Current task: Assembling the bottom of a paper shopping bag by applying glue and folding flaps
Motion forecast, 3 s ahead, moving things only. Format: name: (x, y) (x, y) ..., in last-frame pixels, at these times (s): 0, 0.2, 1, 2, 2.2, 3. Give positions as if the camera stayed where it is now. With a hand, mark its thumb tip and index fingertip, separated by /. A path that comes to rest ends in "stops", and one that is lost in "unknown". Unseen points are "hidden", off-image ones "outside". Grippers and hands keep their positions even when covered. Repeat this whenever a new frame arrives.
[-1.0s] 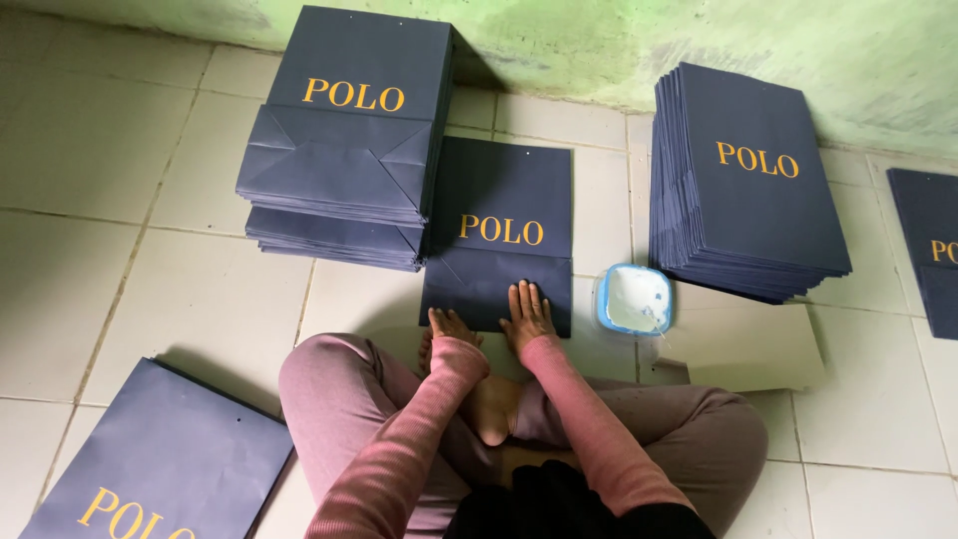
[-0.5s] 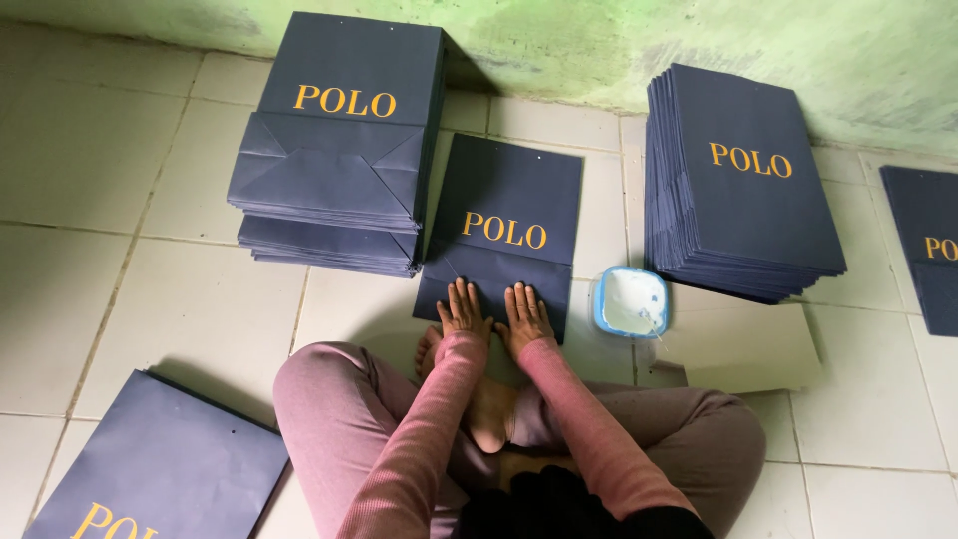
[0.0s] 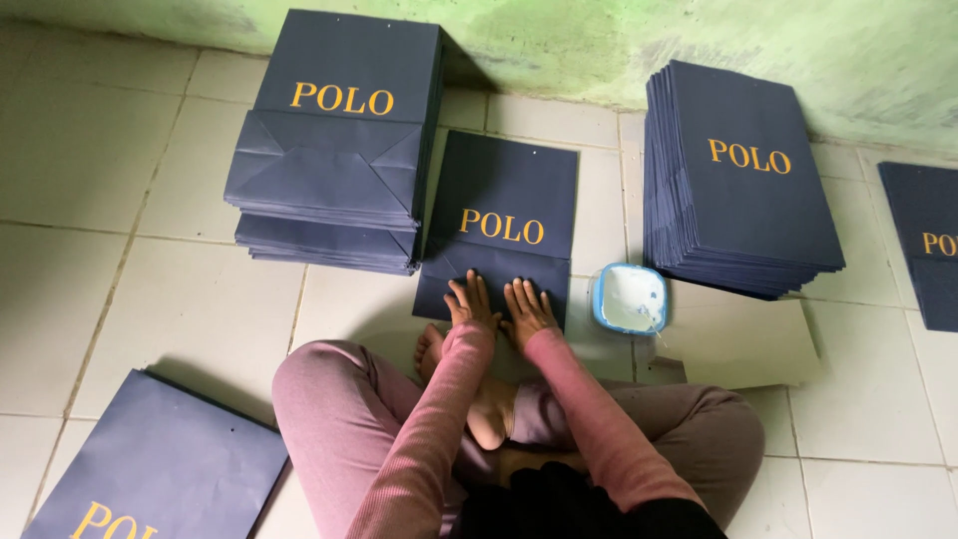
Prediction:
navy POLO paper bag: (501, 231) (495, 233) (495, 232) (496, 231) (503, 242) (430, 125)
left hand: (499, 316)/(479, 280) (495, 323)/(476, 285) (475, 332)/(462, 299) (468, 322)/(435, 289) (451, 300)/(420, 284) (338, 190)/(311, 159)
right hand: (500, 323)/(505, 286) (505, 314)/(506, 285) (519, 341)/(528, 306) (536, 332)/(548, 305) (545, 327)/(571, 303) (477, 249)/(511, 227)

